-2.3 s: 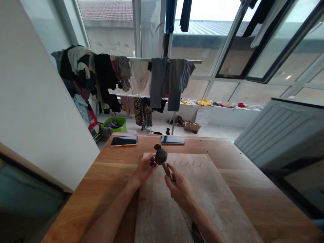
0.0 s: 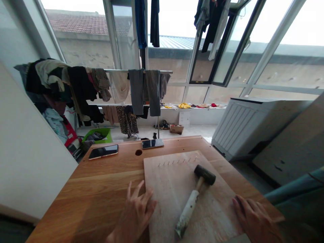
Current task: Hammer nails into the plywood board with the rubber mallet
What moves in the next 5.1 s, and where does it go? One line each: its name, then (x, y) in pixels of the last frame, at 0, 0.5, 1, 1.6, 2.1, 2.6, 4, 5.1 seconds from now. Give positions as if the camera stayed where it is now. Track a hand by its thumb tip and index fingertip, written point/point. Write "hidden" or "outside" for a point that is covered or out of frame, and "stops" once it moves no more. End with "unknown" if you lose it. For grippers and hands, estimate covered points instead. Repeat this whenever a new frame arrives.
rubber mallet: (198, 187) (198, 187) (179, 186) (167, 186) stops
plywood board: (186, 194) (147, 196) (147, 197) (147, 197) (147, 197) (147, 197) (124, 204) (152, 201)
left hand: (154, 201)/(156, 191) (112, 200)/(115, 192) (128, 168)/(126, 164) (132, 162)/(132, 163) (139, 166)/(142, 164) (144, 166)/(147, 167) (73, 229)/(74, 219) (124, 213)/(127, 196)
right hand: (248, 213)/(233, 202) (173, 205)/(161, 194) (179, 198)/(166, 197) (161, 153)/(161, 154) (158, 161)/(154, 161) (149, 165)/(148, 169) (173, 208)/(169, 196) (195, 209)/(188, 197)

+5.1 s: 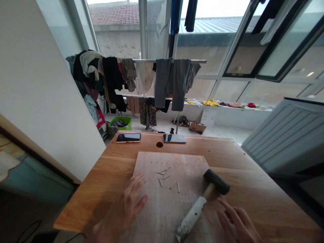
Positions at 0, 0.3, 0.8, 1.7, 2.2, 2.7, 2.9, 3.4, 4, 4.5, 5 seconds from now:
rubber mallet: (206, 194) (206, 193) (221, 193) (217, 192) (216, 191) (216, 191) (218, 193) (218, 192) (212, 176) (208, 176) (213, 184)
left hand: (146, 196)/(149, 182) (182, 186)/(184, 173) (185, 189)/(184, 184) (195, 164)/(196, 162) (195, 164)/(198, 164) (196, 165)/(197, 165) (196, 165)/(198, 165) (196, 165)/(197, 165) (195, 166)/(197, 160) (194, 167)/(198, 159) (200, 202)/(196, 192)
right hand: (219, 216)/(212, 200) (197, 198)/(195, 194) (219, 204)/(222, 188) (218, 203)/(215, 191) (217, 203)/(213, 196) (217, 205)/(213, 197) (217, 206)/(213, 199) (217, 206)/(213, 199) (210, 183)/(206, 179) (206, 183)/(205, 178) (212, 193)/(209, 186)

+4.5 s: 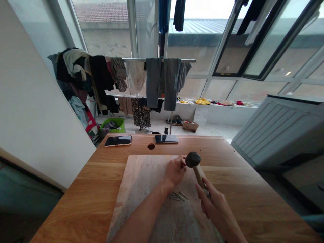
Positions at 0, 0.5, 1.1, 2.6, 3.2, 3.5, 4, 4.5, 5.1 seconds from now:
rubber mallet: (199, 177) (204, 184) (204, 186) (191, 176) (204, 190) (204, 191) (205, 191) (201, 185) (181, 176)
metal nail: hidden hidden (179, 158) (178, 164) stops
metal nail: hidden hidden hidden hidden hidden (176, 192) (169, 165) stops
left hand: (185, 168)/(189, 160) (191, 205)/(187, 194) (181, 161)/(183, 158) (178, 166)/(182, 158) (177, 197)/(175, 188) (174, 196)/(173, 194) (167, 166)/(169, 169) (171, 165)/(172, 165) (169, 165)/(171, 168)
right hand: (197, 185)/(196, 178) (203, 194)/(200, 186) (203, 194)/(200, 187) (189, 184)/(187, 177) (204, 202)/(201, 191) (204, 202)/(202, 192) (204, 201)/(201, 191) (199, 196)/(196, 187) (180, 184)/(179, 177)

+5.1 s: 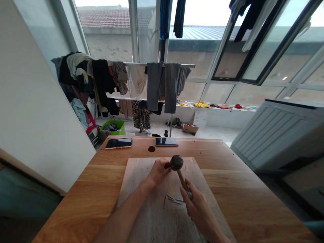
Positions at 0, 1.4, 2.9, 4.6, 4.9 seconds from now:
rubber mallet: (182, 180) (199, 193) (190, 193) (168, 179) (170, 179)
metal nail: hidden hidden (170, 199) (157, 167) (157, 168)
left hand: (170, 168)/(171, 171) (165, 166)/(167, 164) (169, 204)/(168, 200) (156, 170)/(159, 170) (156, 169)/(158, 168)
right hand: (181, 188)/(180, 181) (199, 205)/(196, 196) (191, 206)/(188, 196) (167, 186)/(166, 179) (169, 188)/(169, 181)

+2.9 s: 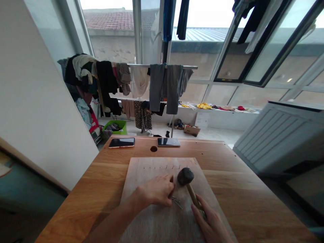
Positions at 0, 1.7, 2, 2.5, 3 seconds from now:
rubber mallet: (191, 192) (170, 178) (172, 178) (184, 190) (184, 190)
metal nail: (171, 198) (159, 167) stops
metal nail: hidden (166, 199) (166, 199) (158, 178) (153, 162)
left hand: (170, 202)/(170, 198) (158, 169)/(161, 169) (158, 169)/(160, 167) (170, 212)/(170, 213) (154, 164)/(155, 163)
right hand: (192, 204)/(189, 195) (169, 185)/(168, 178) (170, 186)/(170, 180) (184, 200)/(182, 192) (185, 199)/(183, 192)

